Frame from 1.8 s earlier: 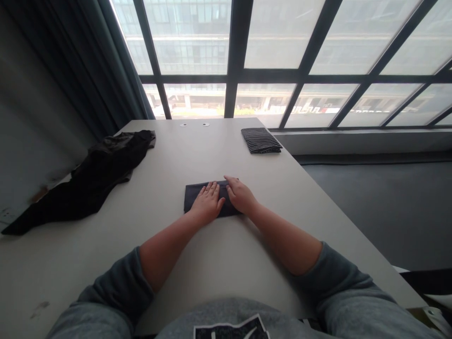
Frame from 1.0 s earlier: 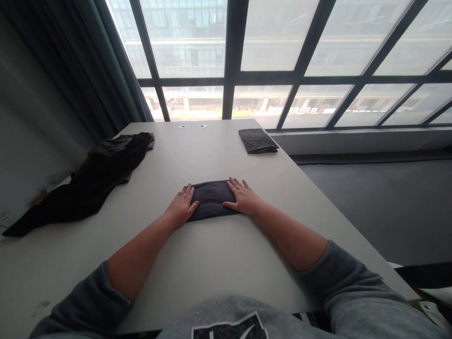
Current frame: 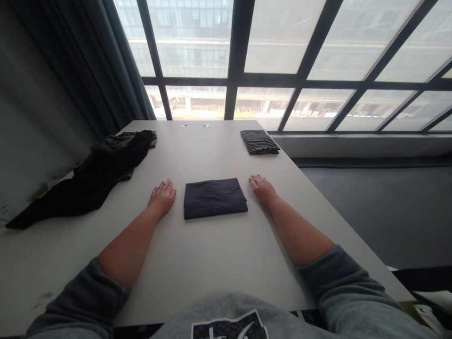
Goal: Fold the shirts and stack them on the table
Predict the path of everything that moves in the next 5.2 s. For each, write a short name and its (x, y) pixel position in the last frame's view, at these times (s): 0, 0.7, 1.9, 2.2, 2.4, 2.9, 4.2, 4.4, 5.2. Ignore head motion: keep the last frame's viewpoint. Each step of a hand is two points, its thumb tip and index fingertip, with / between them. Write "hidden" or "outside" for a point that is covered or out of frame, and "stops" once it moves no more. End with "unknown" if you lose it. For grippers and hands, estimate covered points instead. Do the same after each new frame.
folded slate-gray shirt: (215, 198) (215, 198) (208, 202) (211, 196) (210, 198) (208, 188) (254, 143) (259, 138) (261, 140)
left hand: (174, 191)/(173, 183) (175, 191)/(175, 184) (183, 186)/(179, 187) (180, 188)/(178, 191) (180, 188)/(177, 193) (177, 181)/(179, 188) (178, 182)/(180, 190) (179, 184)/(180, 191) (174, 194)/(175, 190)
right hand: (251, 181)/(247, 180) (246, 187)/(243, 180) (229, 193)/(220, 190) (228, 186)/(218, 175) (228, 187)/(218, 180) (226, 177)/(211, 168) unknown

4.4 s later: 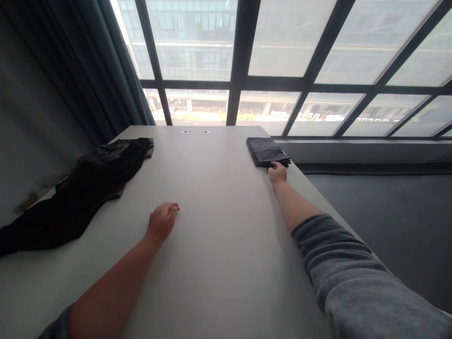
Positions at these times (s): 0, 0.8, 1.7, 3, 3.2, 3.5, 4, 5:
folded slate-gray shirt: (268, 151) (274, 158) stops
black polo shirt with striped sleeve: (90, 188) (90, 188) (90, 189) (176, 199) (175, 198) (177, 195) (177, 197) (185, 200)
left hand: (175, 205)/(177, 212) (170, 216)/(171, 210) (81, 207)/(82, 205) (198, 258)/(204, 235) (198, 240)/(204, 238) (198, 221)/(203, 218) (203, 238)/(206, 224) (183, 224)/(179, 218)
right hand: (270, 168)/(270, 160) (252, 216)/(246, 206) (253, 220)/(248, 211) (216, 263)/(207, 245) (217, 246)/(211, 231) (226, 226)/(219, 227) (229, 230)/(225, 229) (255, 212)/(247, 211)

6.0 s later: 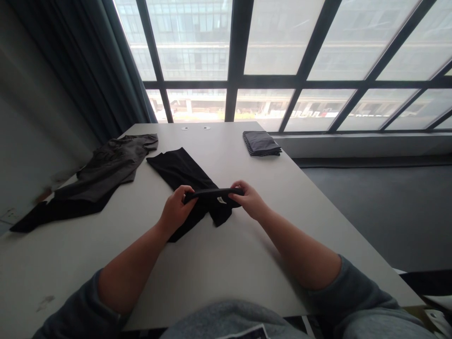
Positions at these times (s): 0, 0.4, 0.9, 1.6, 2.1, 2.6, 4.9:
right hand: (228, 196)/(231, 189) (236, 190)/(235, 190) (236, 193)/(236, 187) (235, 194)/(241, 193) (232, 193)/(228, 187) (229, 193)/(229, 186) unknown

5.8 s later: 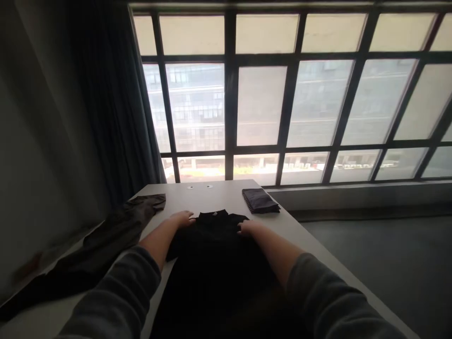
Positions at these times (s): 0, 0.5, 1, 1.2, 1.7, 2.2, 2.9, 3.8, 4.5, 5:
black polo shirt with striped sleeve: (219, 273) (219, 270) (223, 265) (221, 265) (221, 265) (221, 265) (221, 265) (221, 288) (221, 274) (221, 286)
left hand: (197, 219)/(195, 212) (189, 234)/(187, 226) (205, 223)/(201, 218) (207, 221)/(203, 216) (200, 218)/(194, 213) (184, 218)/(181, 214) (169, 242)/(168, 234) outside outside outside
right hand: (237, 234)/(237, 226) (256, 231)/(258, 225) (242, 222)/(242, 216) (231, 223)/(233, 215) (235, 218)/(238, 213) (254, 222)/(255, 219) (264, 233)/(263, 226) outside outside/(284, 338) outside

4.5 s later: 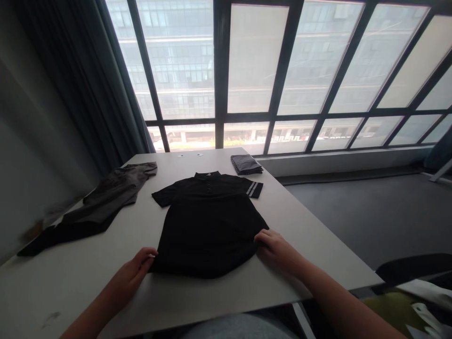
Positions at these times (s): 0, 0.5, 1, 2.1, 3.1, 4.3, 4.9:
black polo shirt with striped sleeve: (210, 218) (210, 226) (210, 230) stops
left hand: (153, 260)/(156, 257) (157, 270)/(149, 284) (155, 333)/(167, 311) (187, 287)/(197, 263) (199, 193)/(194, 189) (199, 183)/(196, 179) (186, 180)/(181, 177)
right hand: (261, 247)/(253, 246) (271, 246)/(265, 248) (266, 265)/(257, 257) (258, 273)/(246, 249) (228, 194)/(231, 187) stops

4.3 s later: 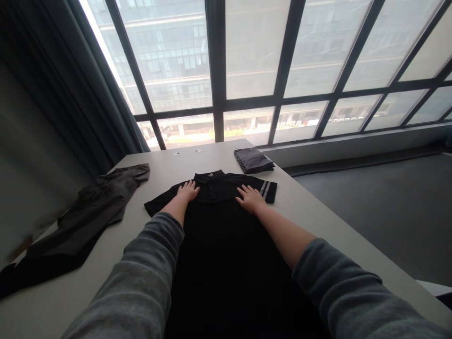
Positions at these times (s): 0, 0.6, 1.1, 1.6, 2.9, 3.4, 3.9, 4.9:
black polo shirt with striped sleeve: (220, 236) (220, 236) (220, 236) (220, 236) (220, 236) (220, 240) (219, 244) (222, 247)
left hand: (199, 187)/(196, 181) (184, 184)/(178, 180) (174, 201)/(173, 194) (155, 204)/(151, 197) (153, 208)/(151, 206) unknown
right hand: (236, 197)/(238, 188) (235, 197)/(237, 188) (235, 197)/(238, 188) (236, 197)/(238, 188) (269, 192)/(271, 187) stops

